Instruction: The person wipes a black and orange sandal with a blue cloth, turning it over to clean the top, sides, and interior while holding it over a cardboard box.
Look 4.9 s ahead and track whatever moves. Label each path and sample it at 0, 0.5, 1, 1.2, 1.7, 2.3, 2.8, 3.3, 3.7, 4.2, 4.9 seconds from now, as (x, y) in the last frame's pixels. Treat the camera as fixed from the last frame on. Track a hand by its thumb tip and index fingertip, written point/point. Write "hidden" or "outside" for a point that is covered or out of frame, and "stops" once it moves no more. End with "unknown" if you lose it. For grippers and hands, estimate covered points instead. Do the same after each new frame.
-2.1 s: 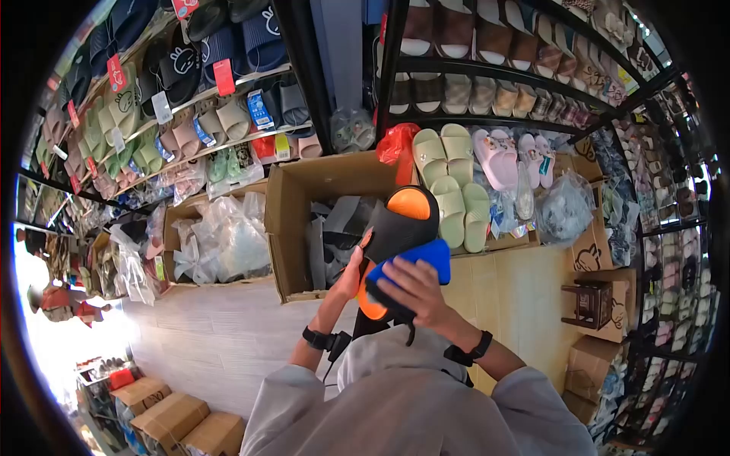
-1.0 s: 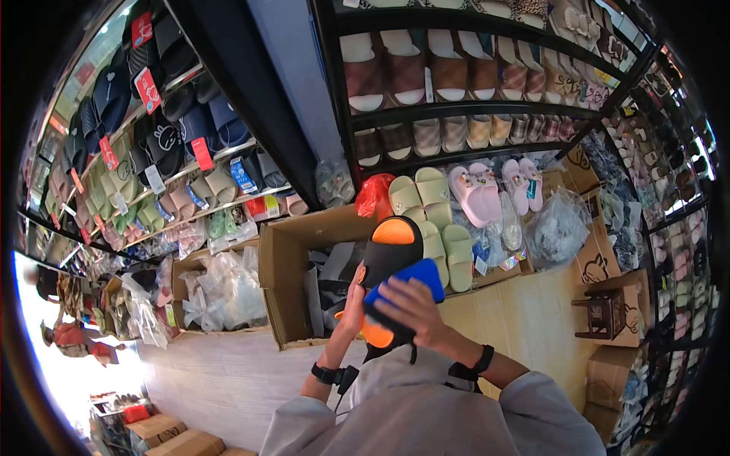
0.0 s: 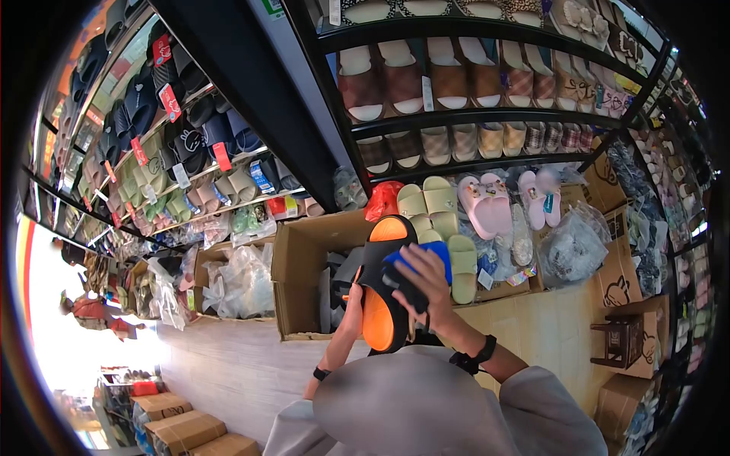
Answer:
black and orange sandal: (386, 283) (380, 286) (388, 295) (392, 279) (392, 277) (386, 275) (381, 273) (380, 277) (377, 283) (373, 281) (366, 277)
blue cleaning cloth: (419, 271) (420, 281) (418, 294) (397, 315) (397, 308) (394, 304) (396, 287) (397, 278) (408, 260) (404, 262) (380, 287)
left hand: (353, 279)/(373, 270) (341, 288)/(375, 284) (354, 287)/(380, 286) (348, 283)/(378, 281) (356, 282)/(375, 271) (349, 280)/(376, 278) (349, 281)/(360, 269) (355, 284)/(353, 259) (347, 285)/(358, 262) (338, 280)/(365, 271) (323, 279)/(372, 272)
right hand: (395, 291)/(396, 262) (393, 300)/(398, 271) (390, 314)/(393, 286) (377, 341)/(365, 321) (381, 337)/(366, 317) (385, 336)/(365, 321) (375, 319)/(365, 297) (375, 313)/(367, 285) (385, 282)/(385, 253) (381, 284)/(380, 257) (368, 325)/(350, 302)

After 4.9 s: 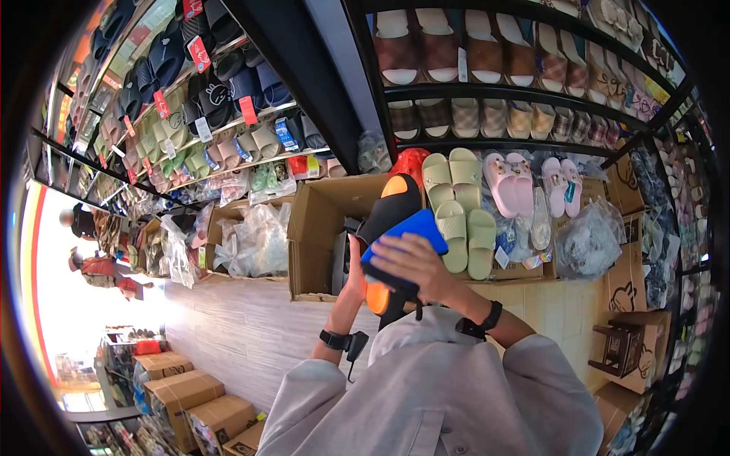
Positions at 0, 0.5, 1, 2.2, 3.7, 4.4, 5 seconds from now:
black and orange sandal: (388, 237) (374, 246) (359, 261) (337, 252) (310, 248) (306, 246) (305, 252)
blue cleaning cloth: (405, 245) (401, 246) (388, 241) (347, 277) (320, 290) (318, 291) (324, 301)
left hand: (344, 235)/(394, 233) (335, 244)/(382, 235) (318, 250)/(358, 240) (303, 245)/(346, 237) (271, 260)/(303, 240) stops
right hand: (388, 283)/(373, 257) (382, 279)/(374, 250) (369, 269)/(362, 241) (342, 301)/(327, 279) (317, 313)/(303, 291) (313, 315)/(296, 295) (322, 327)/(301, 317)

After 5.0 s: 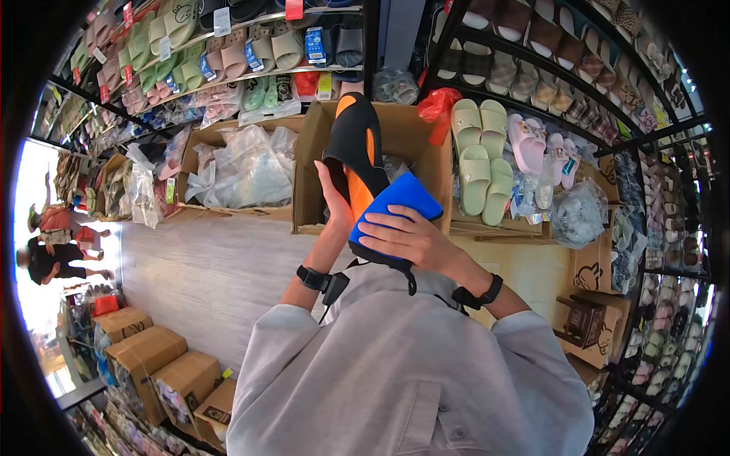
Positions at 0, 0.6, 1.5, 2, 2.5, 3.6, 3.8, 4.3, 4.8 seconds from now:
black and orange sandal: (359, 162) (360, 169) (363, 170) (371, 173) (378, 192) (380, 198) (385, 197) stops
blue cleaning cloth: (395, 219) (401, 207) (396, 220) (390, 224) (427, 174) (433, 179) (447, 168) (438, 169) (436, 171)
left hand: (314, 160)/(350, 146) (318, 160)/(360, 149) (318, 160)/(362, 150) (325, 158)/(375, 154) (337, 166)/(382, 165) (343, 167)/(387, 171) (348, 170)/(391, 177) (347, 175)/(376, 160) (370, 195)/(366, 156)
right hand: (384, 253)/(365, 238) (395, 239)/(378, 217) (389, 251)/(362, 240) (385, 254)/(358, 249) (399, 197)/(400, 164) (412, 200)/(407, 170) (422, 179)/(428, 146) stops

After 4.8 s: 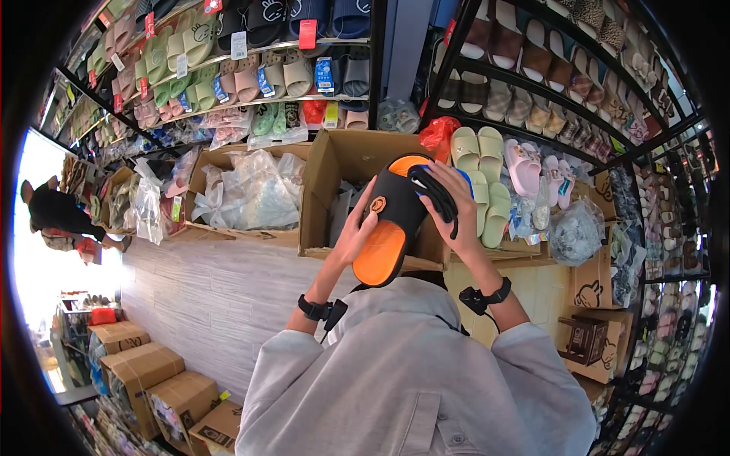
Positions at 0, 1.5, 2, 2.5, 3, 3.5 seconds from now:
black and orange sandal: (392, 217) (391, 219) (384, 223) (386, 217) (392, 207) (393, 201)
blue cleaning cloth: (439, 190) (433, 200) (422, 212) (402, 235) (402, 227) (399, 226)
left hand: (378, 214)/(374, 179) (359, 206)/(379, 193) (350, 202)/(386, 199) (344, 205)/(384, 202) (345, 195)/(394, 196) (345, 193)/(391, 196)
right hand: (421, 198)/(428, 169) (413, 218)/(416, 188) (404, 241)/(398, 214) (392, 262)/(373, 243) (389, 255)/(371, 229) (383, 256)/(371, 231)

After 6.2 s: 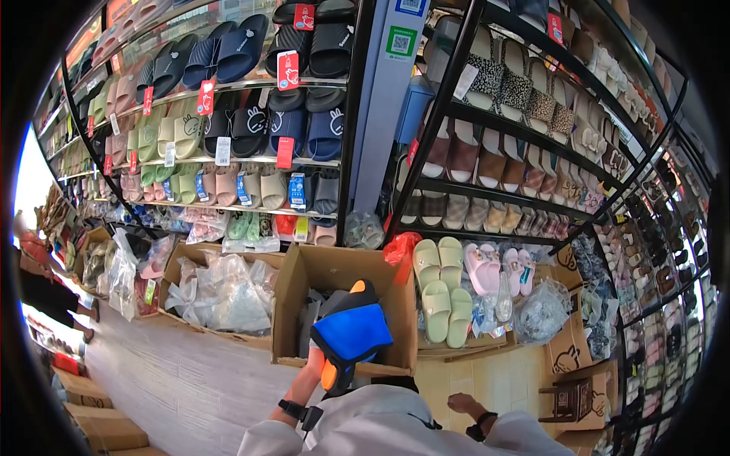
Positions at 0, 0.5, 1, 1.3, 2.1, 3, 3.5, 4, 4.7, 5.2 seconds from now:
black and orange sandal: hidden hidden (352, 335) (353, 339) (384, 333) (392, 324) (390, 332) (390, 339) (389, 329) (388, 332)
blue cleaning cloth: hidden hidden (363, 338) (370, 339) (408, 325) (424, 309) (421, 317) (423, 328) (420, 325) (424, 316)
right hand: (448, 405)/(449, 404) (432, 370)/(436, 359) (363, 378)/(356, 335) (368, 369)/(362, 332) (389, 351)/(390, 320) (413, 337)/(407, 309) (413, 348)/(407, 314) (407, 355)/(404, 327) (409, 354)/(402, 332) (412, 343)/(406, 321)

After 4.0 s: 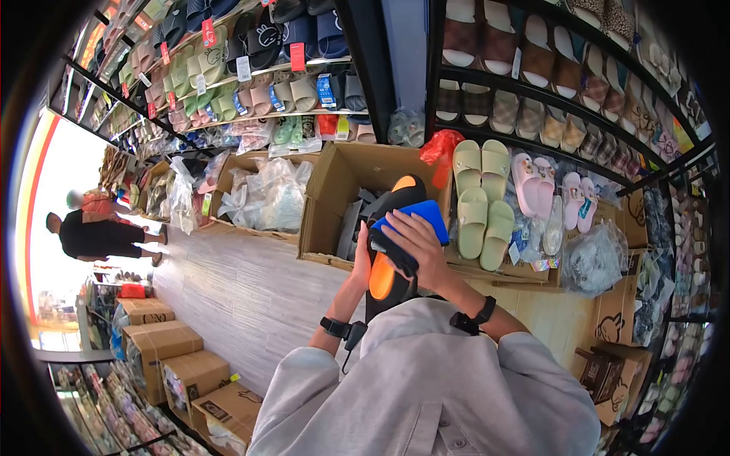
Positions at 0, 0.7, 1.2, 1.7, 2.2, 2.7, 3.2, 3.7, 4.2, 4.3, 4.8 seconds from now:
blue cleaning cloth: (411, 233) (405, 228) (409, 217) (413, 218) (416, 222) (421, 221) (419, 225) (419, 229) (415, 234) (406, 246) (413, 240)
right hand: (388, 261)/(384, 227) (390, 260)/(379, 232) (394, 248)/(383, 219) (393, 249)/(388, 218) (397, 246)/(390, 218) (399, 245)/(396, 217) (397, 254)/(394, 228) (397, 257)/(393, 231) (396, 263)/(388, 236) (393, 283)/(377, 262) (394, 268)/(388, 244)

